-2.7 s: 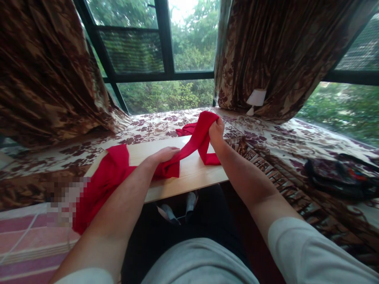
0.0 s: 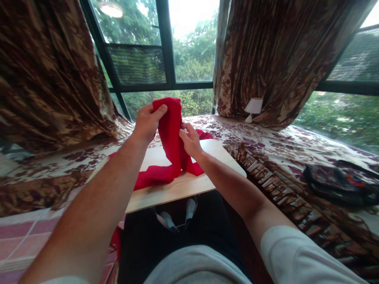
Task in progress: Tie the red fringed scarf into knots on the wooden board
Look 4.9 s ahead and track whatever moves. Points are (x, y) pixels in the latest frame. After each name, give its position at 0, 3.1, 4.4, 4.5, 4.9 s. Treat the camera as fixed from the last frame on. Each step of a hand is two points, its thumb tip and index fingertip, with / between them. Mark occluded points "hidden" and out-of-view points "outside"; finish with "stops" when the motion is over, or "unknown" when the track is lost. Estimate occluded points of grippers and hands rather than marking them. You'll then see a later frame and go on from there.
red fringed scarf: (172, 134) (179, 152) (187, 161) (187, 161) (187, 166)

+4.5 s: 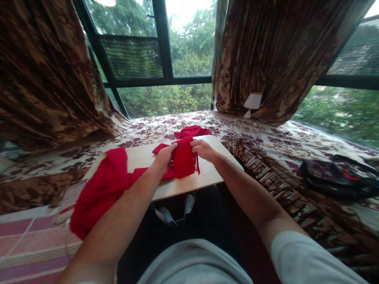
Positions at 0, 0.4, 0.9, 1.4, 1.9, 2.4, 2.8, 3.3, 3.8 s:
red fringed scarf: (184, 157) (183, 162) (168, 145) (170, 132) (166, 136) (167, 135) (148, 121) (138, 129) (168, 130)
left hand: (178, 144)/(179, 148) (181, 154)/(181, 156) (158, 121)/(159, 126) (172, 105)/(169, 108) (155, 97)/(154, 101) (165, 107)/(159, 97) (132, 57)/(124, 52) (58, 35)/(46, 26) (72, 71)/(56, 58)
right hand: (190, 150)/(191, 153) (187, 153)/(189, 155) (205, 185)/(206, 182) (170, 132)/(171, 130) (175, 153)/(172, 147) (168, 144)/(167, 139) (159, 163)/(151, 154) (178, 166)/(169, 161) (208, 146)/(203, 144)

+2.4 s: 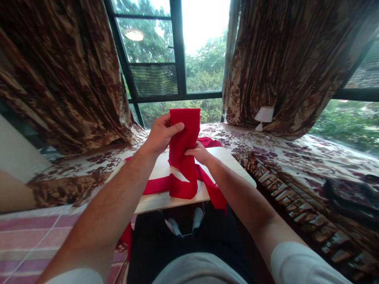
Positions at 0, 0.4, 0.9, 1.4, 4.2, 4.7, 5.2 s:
red fringed scarf: (184, 146) (171, 134) (161, 140) (186, 142) (149, 130) (158, 138) (167, 163)
left hand: (185, 123)/(180, 115) (165, 89)/(159, 85) (116, 75)/(110, 70) (118, 96)/(110, 89) (80, 11)/outside (154, 83)/(150, 83) unknown
right hand: (184, 154)/(183, 150) (176, 170)/(169, 162) (192, 175)/(184, 170) (221, 158)/(216, 155) (157, 185)/(156, 181) (161, 162)/(157, 153) (156, 130)/(160, 128)

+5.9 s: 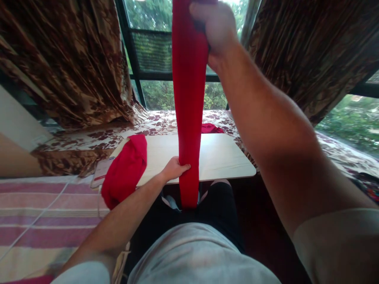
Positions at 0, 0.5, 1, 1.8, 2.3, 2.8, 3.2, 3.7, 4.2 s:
red fringed scarf: (189, 106) (197, 104) (202, 118) (188, 138) (188, 138) (189, 138) (189, 136) (194, 132) (193, 132)
left hand: (192, 167)/(192, 164) (181, 145)/(180, 145) unknown

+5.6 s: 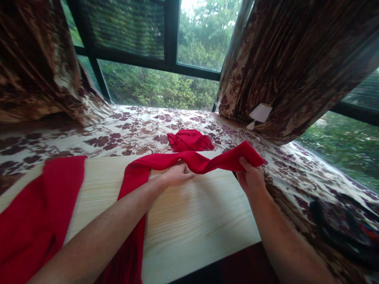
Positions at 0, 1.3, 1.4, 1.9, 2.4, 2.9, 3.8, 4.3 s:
red fringed scarf: (166, 161) (157, 161) (155, 161) (154, 162) (152, 162) (153, 162) (147, 180) (145, 175)
left hand: (195, 175)/(191, 171) (172, 161)/(177, 173) (177, 172)/(176, 181) (183, 197)/(182, 183) (172, 220)/(180, 204) (156, 229)/(165, 220) (164, 253)/(166, 221) (155, 245)/(159, 220)
right hand: (239, 156)/(244, 152) (181, 172)/(172, 169) (180, 175)/(173, 172) (180, 187)/(172, 181) (188, 170)/(184, 168) (195, 180)/(186, 173) (179, 193)/(178, 185) (185, 168)/(184, 162)

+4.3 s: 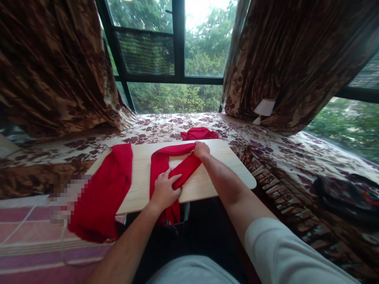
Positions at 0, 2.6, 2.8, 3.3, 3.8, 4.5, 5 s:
right hand: (196, 149)/(195, 146) (165, 185)/(168, 178) (165, 188)/(167, 180) (167, 184)/(169, 179) (168, 183)/(169, 179) (170, 181)/(171, 180) (174, 179)/(173, 180)

